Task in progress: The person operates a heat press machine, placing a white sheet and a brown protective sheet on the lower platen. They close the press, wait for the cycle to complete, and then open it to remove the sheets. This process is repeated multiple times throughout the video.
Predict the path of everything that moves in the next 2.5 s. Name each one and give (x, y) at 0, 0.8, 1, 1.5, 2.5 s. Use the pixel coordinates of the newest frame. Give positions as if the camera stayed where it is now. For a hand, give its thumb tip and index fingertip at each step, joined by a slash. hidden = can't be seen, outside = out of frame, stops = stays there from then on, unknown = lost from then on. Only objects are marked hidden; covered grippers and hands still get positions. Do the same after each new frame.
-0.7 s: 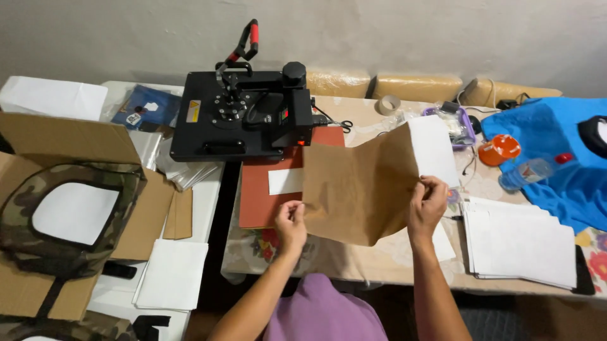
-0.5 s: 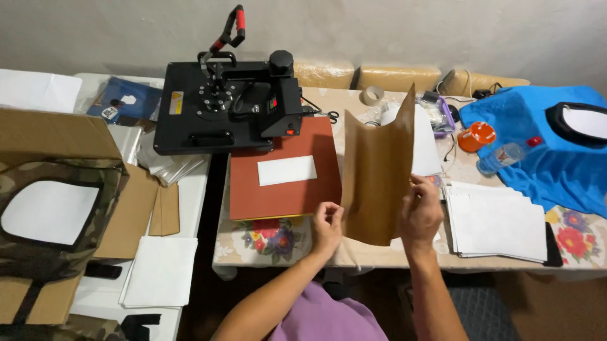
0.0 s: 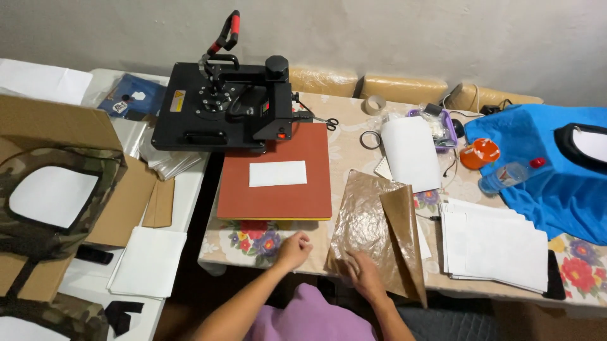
brown protective sheet: (377, 232) (383, 223) (378, 224) (369, 207) (354, 213)
left hand: (310, 246)/(309, 242) (269, 191)/(251, 161) (269, 190)/(253, 158) (268, 189)/(255, 168) (268, 195)/(250, 166)
right hand: (346, 263)/(345, 251) (419, 243)/(443, 243) (421, 247)/(437, 248) (351, 234)/(347, 223) (367, 251)/(365, 251)

